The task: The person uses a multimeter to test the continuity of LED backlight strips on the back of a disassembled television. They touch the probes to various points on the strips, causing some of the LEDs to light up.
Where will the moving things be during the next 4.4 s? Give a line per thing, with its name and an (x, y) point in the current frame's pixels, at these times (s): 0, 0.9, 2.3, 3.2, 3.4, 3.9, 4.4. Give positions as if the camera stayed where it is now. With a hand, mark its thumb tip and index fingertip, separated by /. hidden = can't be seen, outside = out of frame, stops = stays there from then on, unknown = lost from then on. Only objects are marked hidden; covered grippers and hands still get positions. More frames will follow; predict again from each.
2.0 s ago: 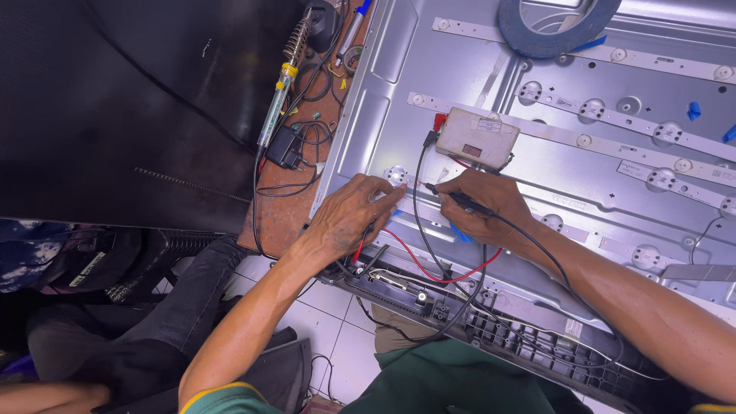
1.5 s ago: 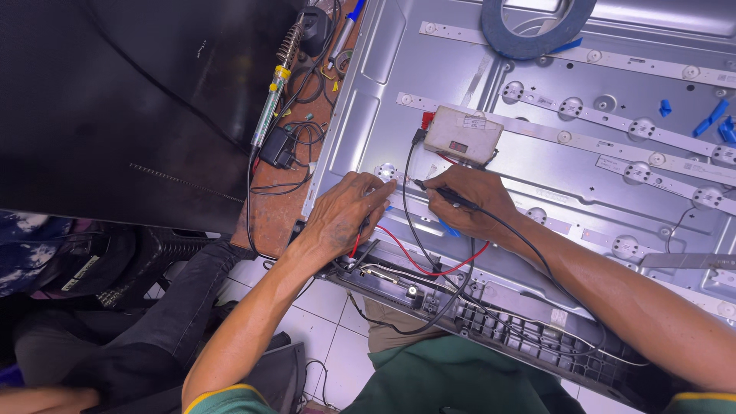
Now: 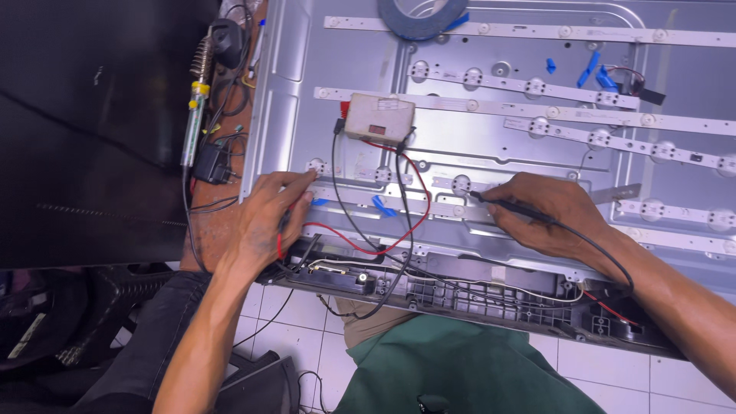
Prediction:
red test probe: (287, 212) (447, 175) (461, 157) (493, 207) (500, 196) (596, 157) (613, 131)
black test probe: (509, 206) (621, 193) outside (656, 138) (672, 150) outside (708, 122)
left hand: (307, 194)/(315, 172) (448, 186)/(467, 174) (470, 179)/(460, 137) (452, 214)/(499, 216) (495, 226)/(511, 200) (618, 176)/(597, 162) (623, 132)/(633, 114)
right hand: (494, 209)/(484, 196) (565, 213)/(553, 200) outside (655, 179)/(670, 165) (680, 187)/(648, 171) (713, 165)/outside (684, 121)/(689, 110)

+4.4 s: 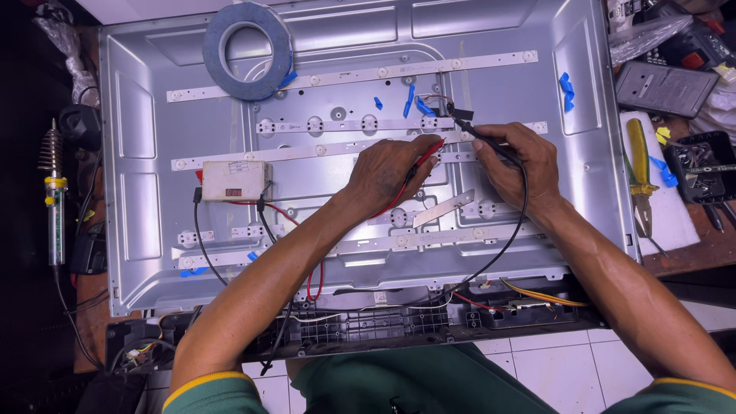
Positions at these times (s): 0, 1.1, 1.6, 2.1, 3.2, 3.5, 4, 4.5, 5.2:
red test probe: (423, 159) (422, 152) (422, 139) (424, 141) (347, 128) (345, 125) (375, 123) (331, 99) (374, 122)
black test probe: (485, 140) (489, 150) (475, 169) (472, 171) (470, 171) (463, 177) (418, 200) (400, 197) (355, 191)
left hand: (430, 159)/(436, 141) (428, 152)/(436, 138) (428, 136)/(433, 128) (434, 137)/(439, 128) (357, 130)/(367, 113) (358, 124)/(368, 112) (386, 130)/(391, 137) (342, 103)/(356, 109) (384, 129)/(391, 137)
right hand: (476, 140)/(478, 130) (474, 147)/(476, 142) (460, 161)/(457, 156) (459, 169)/(454, 160) (460, 168)/(457, 161) (453, 172)/(445, 162) (419, 200)/(404, 188) (407, 203)/(390, 190) (369, 209)/(350, 189)

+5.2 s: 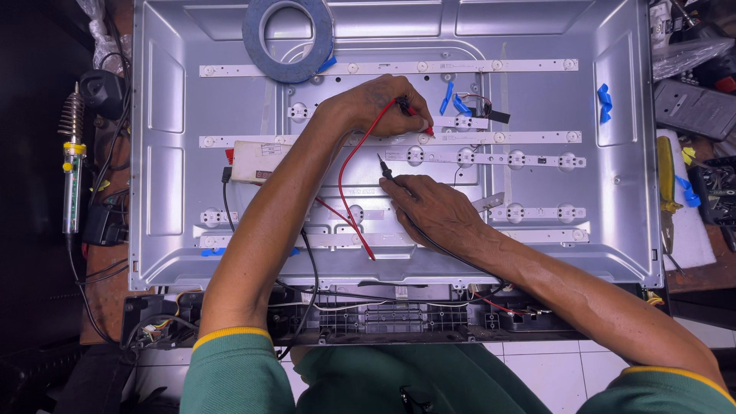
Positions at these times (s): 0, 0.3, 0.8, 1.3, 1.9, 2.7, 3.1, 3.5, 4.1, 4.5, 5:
red test probe: (415, 116) (414, 119) (415, 120) (415, 120) (415, 120) (414, 120) (389, 113) (350, 118) (344, 115) stops
black test probe: (396, 184) (395, 183) (384, 166) (373, 167) (378, 168) (382, 169) (459, 178) stops
left hand: (425, 124)/(430, 132) (422, 125)/(429, 132) (420, 123)/(426, 134) (421, 123)/(427, 132) (419, 123)/(427, 134) (418, 124)/(428, 135) (399, 121)/(406, 125) (355, 123)/(368, 130) (347, 119)/(361, 130) (347, 125)/(358, 133) (345, 127)/(357, 135)
right hand: (401, 203)/(385, 181) (401, 202)/(385, 181) (389, 186)/(375, 164) (383, 193)/(368, 171) (385, 189)/(371, 167) (388, 188)/(375, 169) (456, 188)/(444, 165) stops

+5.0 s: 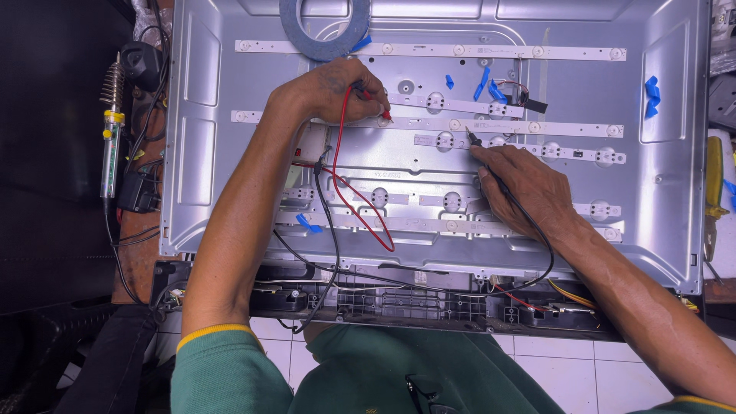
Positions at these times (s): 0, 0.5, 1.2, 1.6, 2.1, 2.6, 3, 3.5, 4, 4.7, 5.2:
red test probe: (373, 100) (373, 100) (376, 104) (377, 102) (376, 101) (376, 103) (375, 104) (375, 108) (383, 125) (469, 237) (469, 243)
black test probe: (486, 162) (486, 161) (486, 162) (487, 161) (487, 162) (486, 162) (485, 162) (492, 166) (529, 203) (563, 254) (566, 254)
left hand: (377, 108)/(387, 117) (378, 108)/(386, 117) (377, 108)/(381, 121) (378, 107)/(385, 118) (378, 106)/(379, 120) (377, 108)/(384, 119) (374, 110)/(386, 119) (377, 112)/(385, 122) (385, 134)/(402, 131) (486, 239)/(501, 227) (491, 243)/(502, 231)
right hand: (486, 171)/(474, 148) (485, 170)/(473, 149) (486, 165)/(471, 147) (486, 165)/(472, 148) (486, 168)/(472, 149) (484, 169)/(473, 151) (484, 171)/(473, 150) (488, 171)/(476, 149) (518, 204)/(507, 194) (559, 256)/(555, 247) (559, 255)/(553, 244)

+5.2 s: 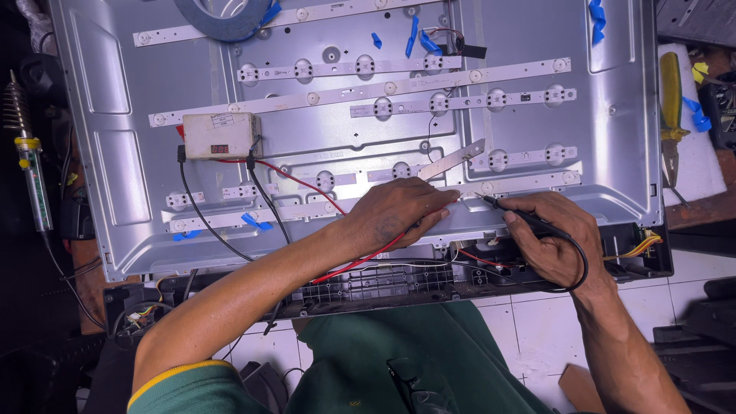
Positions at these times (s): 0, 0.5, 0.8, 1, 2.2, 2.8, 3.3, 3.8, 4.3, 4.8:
red test probe: (423, 216) (423, 217) (423, 213) (423, 211) (451, 173) (461, 183) (468, 205) (451, 178) (457, 178) hidden
black test probe: (516, 213) (515, 212) (511, 224) (503, 223) (496, 226) (487, 235) (487, 240) (481, 237) (487, 232) (486, 234)
left hand: (444, 213)/(455, 197) (444, 212)/(456, 197) (442, 207)/(455, 194) (447, 202)/(455, 195) (462, 178)/(463, 185) (463, 192)/(459, 193) (465, 208)/(466, 195) (456, 185)/(455, 186) (452, 186)/(457, 185) (456, 199)/(457, 195)
right hand: (509, 215)/(503, 204) (508, 214)/(502, 204) (504, 221)/(497, 211) (491, 220)/(485, 215) (486, 227)/(481, 218) (481, 225)/(472, 218) (472, 227)/(470, 219) (467, 231)/(464, 222) (472, 228)/(472, 222) (472, 227)/(473, 223)

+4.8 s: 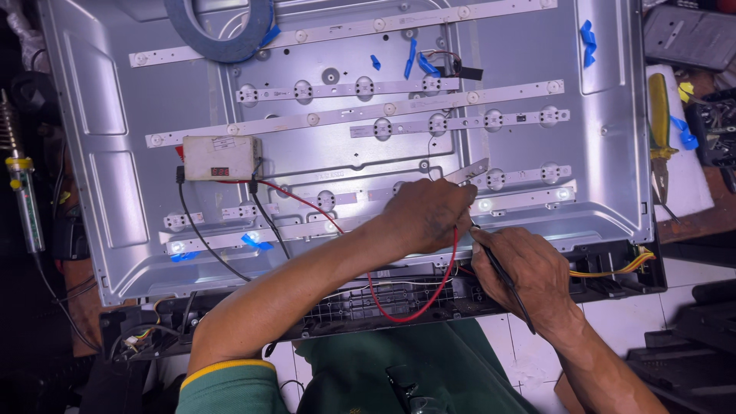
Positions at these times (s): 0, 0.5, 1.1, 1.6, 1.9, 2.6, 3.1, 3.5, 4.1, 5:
left hand: (459, 220)/(460, 215) (462, 227)/(464, 206) (463, 219)/(468, 211) (469, 220)/(470, 211) (471, 225)/(471, 211) (474, 225)/(474, 210) (472, 225)/(472, 211) (469, 222)/(471, 211) stops

